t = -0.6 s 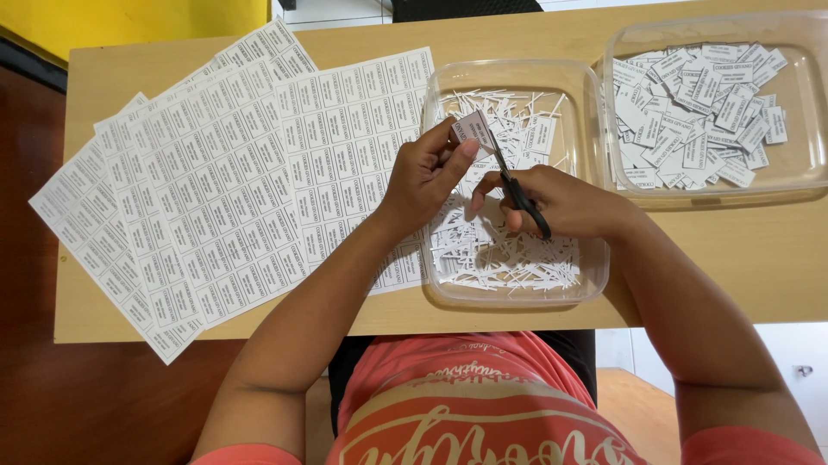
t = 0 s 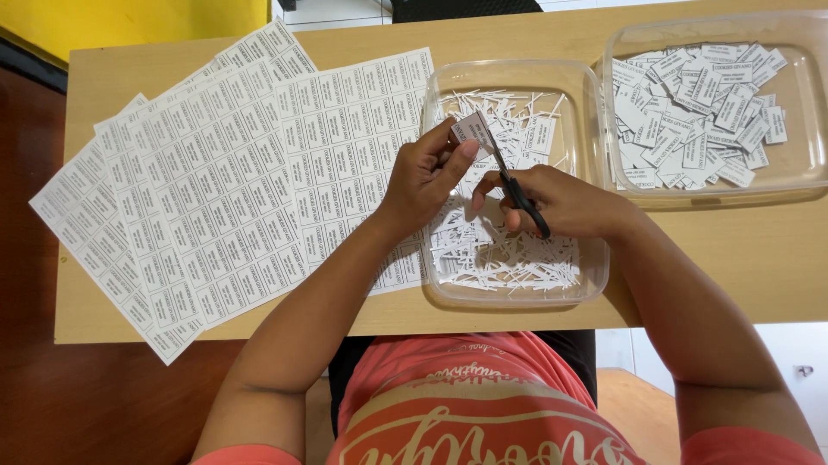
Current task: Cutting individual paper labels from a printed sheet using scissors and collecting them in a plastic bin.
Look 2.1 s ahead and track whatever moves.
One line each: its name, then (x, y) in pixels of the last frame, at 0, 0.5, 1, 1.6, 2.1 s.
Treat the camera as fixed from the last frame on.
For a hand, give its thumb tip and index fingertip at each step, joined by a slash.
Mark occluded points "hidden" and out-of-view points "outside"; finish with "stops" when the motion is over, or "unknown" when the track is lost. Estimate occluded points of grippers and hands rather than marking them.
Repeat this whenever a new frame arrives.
black-handled scissors: (512, 185) (509, 180) (510, 181) (544, 151) (716, 99)
small printed paper label: (472, 132) (471, 133) (481, 142) (489, 158) hidden
left hand: (470, 145)/(478, 154) (469, 144)/(479, 156) (479, 156)/(481, 169) (490, 170)/(475, 190) (485, 168)/(470, 191)
right hand: (498, 222)/(475, 199) (490, 226)/(480, 211) (497, 220)/(478, 197) (495, 182)/(500, 170) (681, 71)/(664, 99)

